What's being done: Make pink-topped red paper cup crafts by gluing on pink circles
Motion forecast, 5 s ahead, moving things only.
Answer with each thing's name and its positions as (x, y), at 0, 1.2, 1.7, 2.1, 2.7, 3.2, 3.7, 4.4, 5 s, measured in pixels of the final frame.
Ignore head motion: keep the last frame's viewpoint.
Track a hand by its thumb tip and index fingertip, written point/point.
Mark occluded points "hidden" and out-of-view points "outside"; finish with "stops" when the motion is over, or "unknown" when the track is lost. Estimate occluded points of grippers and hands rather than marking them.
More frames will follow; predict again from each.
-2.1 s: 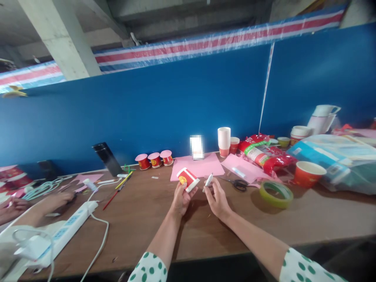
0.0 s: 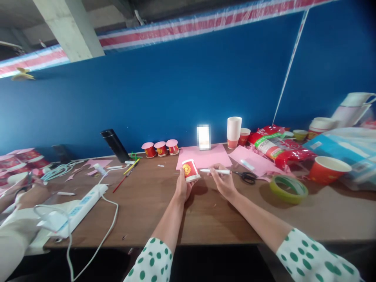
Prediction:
right hand: (211, 168)/(210, 171) (207, 175)/(205, 175) (207, 174)/(205, 175) (207, 174)/(205, 175) (207, 174)/(205, 176) (207, 174)/(206, 177) (207, 175)/(208, 178) (208, 172)/(207, 175) (207, 173)/(206, 175)

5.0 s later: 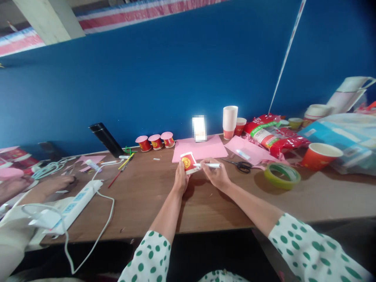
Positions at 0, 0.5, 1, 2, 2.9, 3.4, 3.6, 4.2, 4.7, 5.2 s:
white marker pen: (209, 165) (211, 163) (209, 165) (209, 165) (210, 163) (210, 163) (210, 163) (211, 163) (214, 160) (210, 164)
right hand: (203, 165)/(202, 166) (205, 161)/(204, 165) (204, 165)/(202, 167) (204, 164)/(202, 167) (204, 161)/(204, 166) (206, 160)/(205, 165) (206, 160)/(205, 166) (207, 160)/(207, 167) (210, 156)/(211, 164) (206, 162)/(203, 158)

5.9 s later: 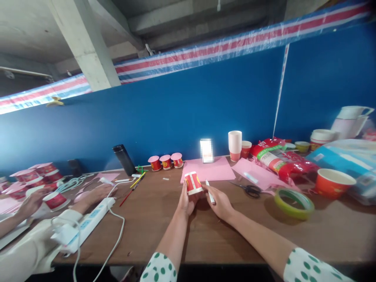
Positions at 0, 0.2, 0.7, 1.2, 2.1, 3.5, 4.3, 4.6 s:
right hand: (208, 194)/(202, 185) (208, 195)/(202, 185) (208, 195)/(201, 185) (209, 197)/(201, 185) (209, 193)/(202, 183) (208, 193)/(205, 191) (209, 192)/(207, 192) (211, 191)/(209, 191)

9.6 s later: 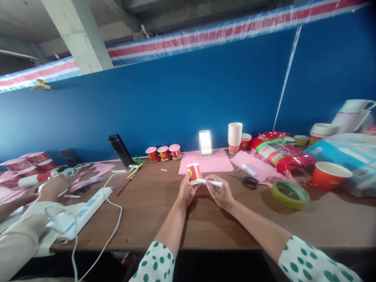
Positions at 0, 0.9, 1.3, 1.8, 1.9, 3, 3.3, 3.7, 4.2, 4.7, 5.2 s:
right hand: (207, 182)/(205, 182) (208, 181)/(206, 181) (209, 182)/(207, 178) (209, 183)/(207, 177) (209, 182)/(208, 178) (212, 174)/(211, 179) stops

